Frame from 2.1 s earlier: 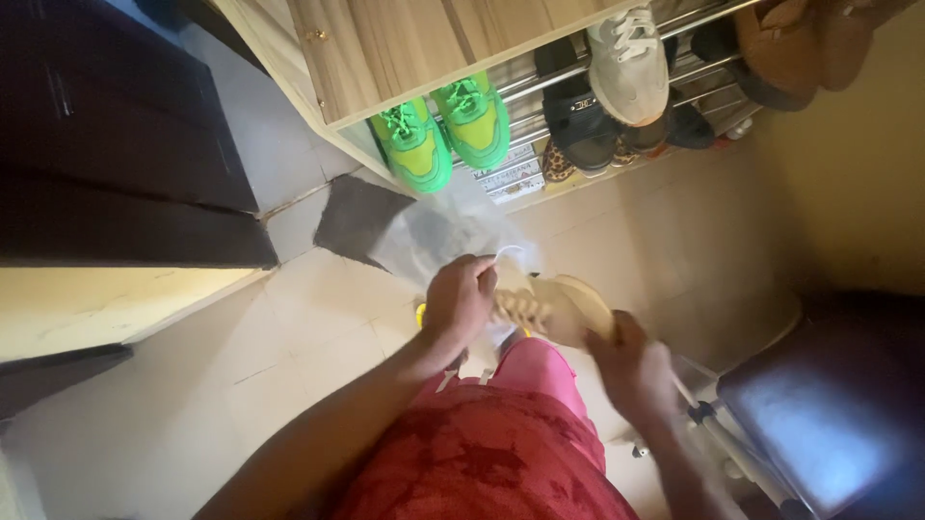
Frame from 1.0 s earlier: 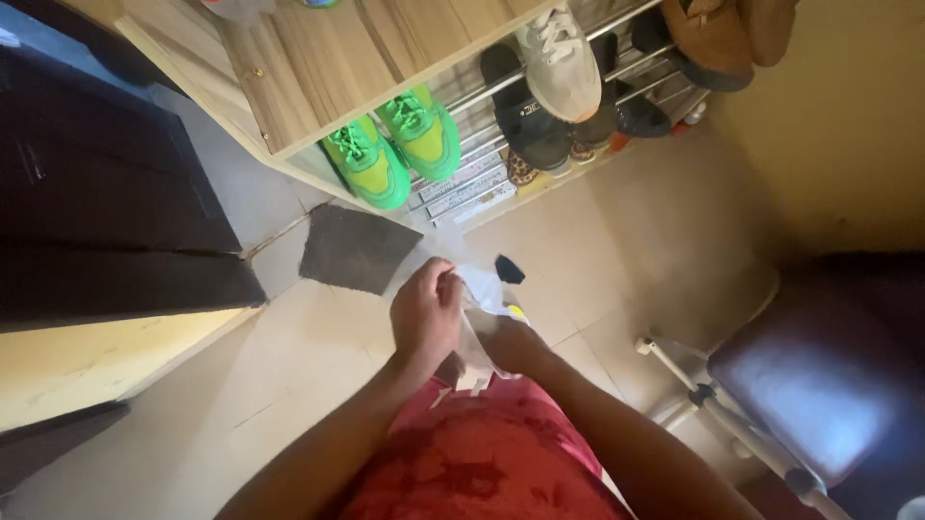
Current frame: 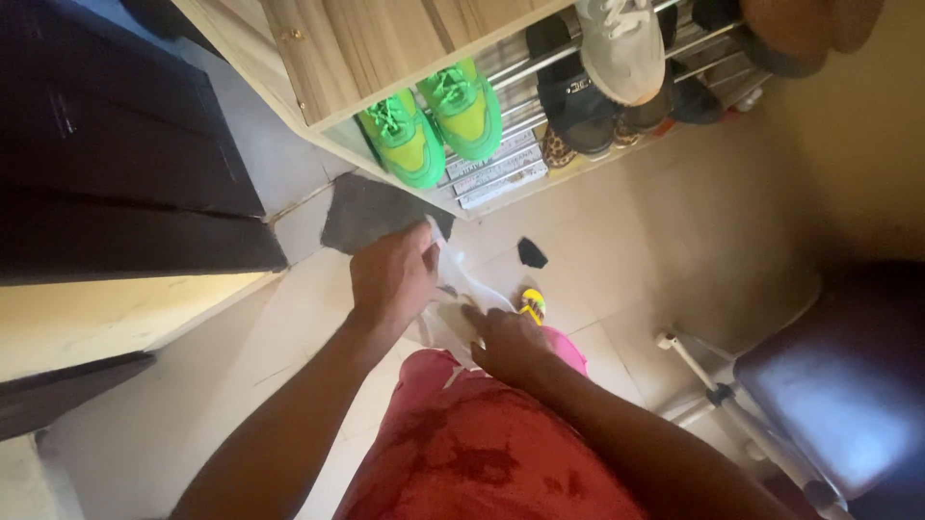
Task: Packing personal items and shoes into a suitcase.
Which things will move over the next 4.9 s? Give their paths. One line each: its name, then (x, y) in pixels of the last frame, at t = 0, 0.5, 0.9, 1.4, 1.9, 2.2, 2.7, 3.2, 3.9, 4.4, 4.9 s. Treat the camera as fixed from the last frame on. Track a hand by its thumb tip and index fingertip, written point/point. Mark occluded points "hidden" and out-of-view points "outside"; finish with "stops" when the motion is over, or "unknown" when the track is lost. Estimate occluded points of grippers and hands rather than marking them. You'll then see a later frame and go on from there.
translucent plastic zip bag: (455, 296) (483, 264) (472, 262) (492, 253) (469, 308) (475, 284) (473, 328) (499, 506) outside outside outside
white lace-up sneaker: (454, 318) (484, 293) (482, 298) (496, 282) (473, 322) hidden hidden hidden hidden hidden hidden
white lace-up sneaker: (622, 40) (622, 40) (622, 40) (626, 33) (624, 317) (566, 368) (528, 426) outside outside outside outside
left hand: (437, 252)/(428, 254) (469, 270)/(471, 253) (462, 259)/(462, 253) (464, 276)/(459, 244) (448, 279)/(445, 284) (460, 301)/(459, 300) (472, 365)/(475, 357) outside outside outside outside
right hand: (477, 341)/(469, 305) (496, 305)/(499, 274) (513, 331)/(513, 316) (629, 74)/(651, 63) (684, 336)/(699, 321) (615, 383)/(629, 357) (558, 461)/(578, 446) outside outside outside outside

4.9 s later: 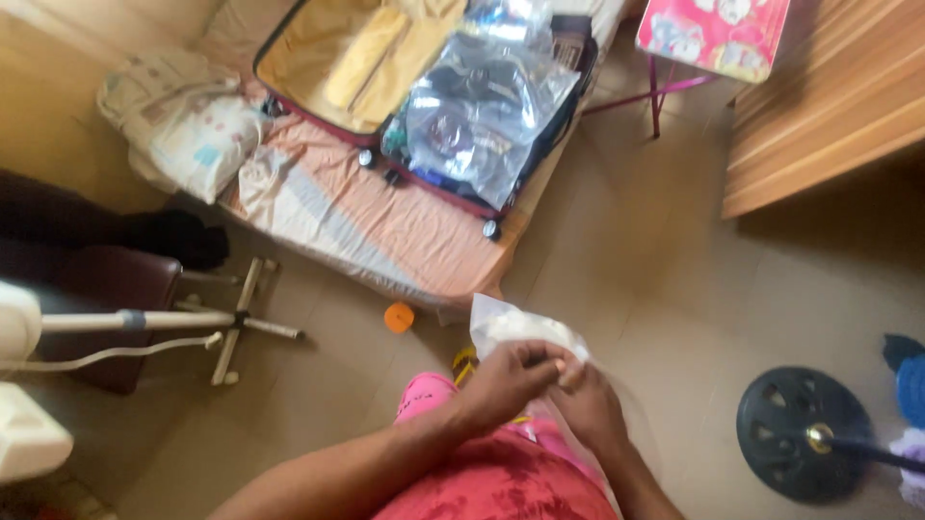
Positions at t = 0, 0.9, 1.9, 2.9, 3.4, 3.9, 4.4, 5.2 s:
translucent plastic zip bag: (523, 335) (634, 147) outside outside outside outside outside outside
white lace-up sneaker: (523, 332) (619, 142) outside outside hidden hidden hidden hidden
left hand: (561, 366)/(572, 367) (699, 115)/(701, 118) outside outside outside outside outside outside
right hand: (545, 385)/(561, 376) (640, 194)/(635, 194) outside outside outside outside outside outside

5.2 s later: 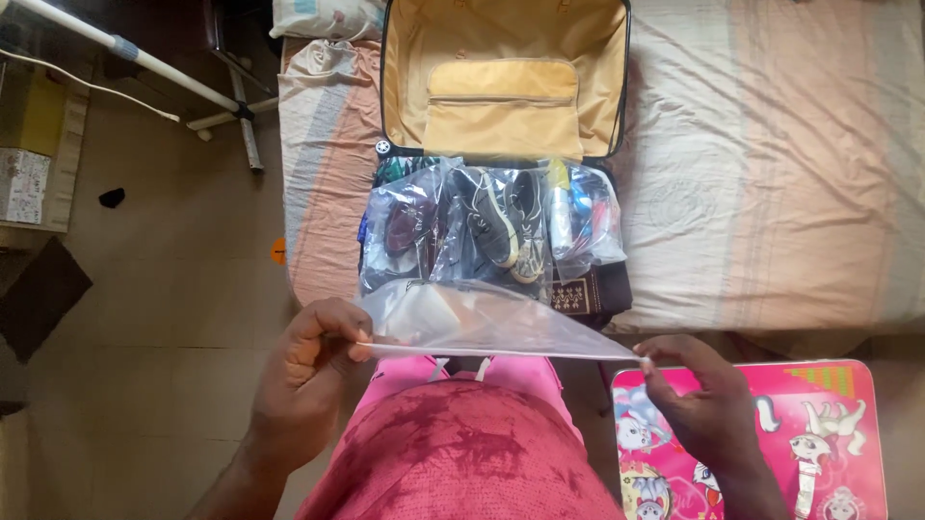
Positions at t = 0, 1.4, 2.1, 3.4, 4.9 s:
translucent plastic zip bag: (477, 324) (442, 401) (503, 362) (561, 287) (535, 296)
white lace-up sneaker: hidden (420, 404) (493, 342) (563, 273) hidden
white lace-up sneaker: hidden (480, 406) (514, 382) (568, 295) hidden
left hand: (360, 350)/(356, 343) (447, 351)/(448, 335) (499, 315)/(505, 323) (532, 289)/(546, 250) (479, 225)/(455, 190)
right hand: (646, 369)/(648, 356) (515, 350)/(506, 341) (560, 375)/(553, 371) (530, 314)/(587, 313) (491, 231)/(519, 166)

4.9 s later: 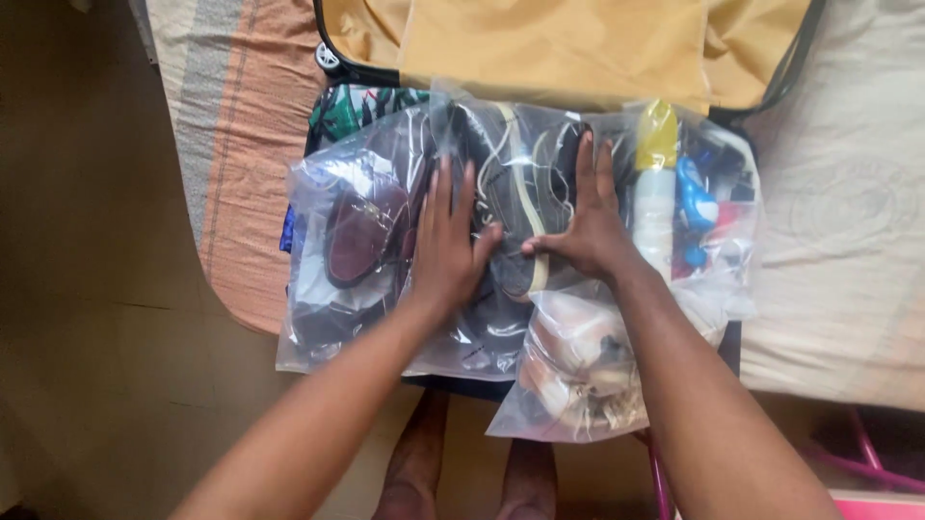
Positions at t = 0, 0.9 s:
left hand: (503, 239)/(462, 172) (493, 356)/(459, 278)
right hand: (524, 250)/(598, 127) (518, 249)/(578, 154)

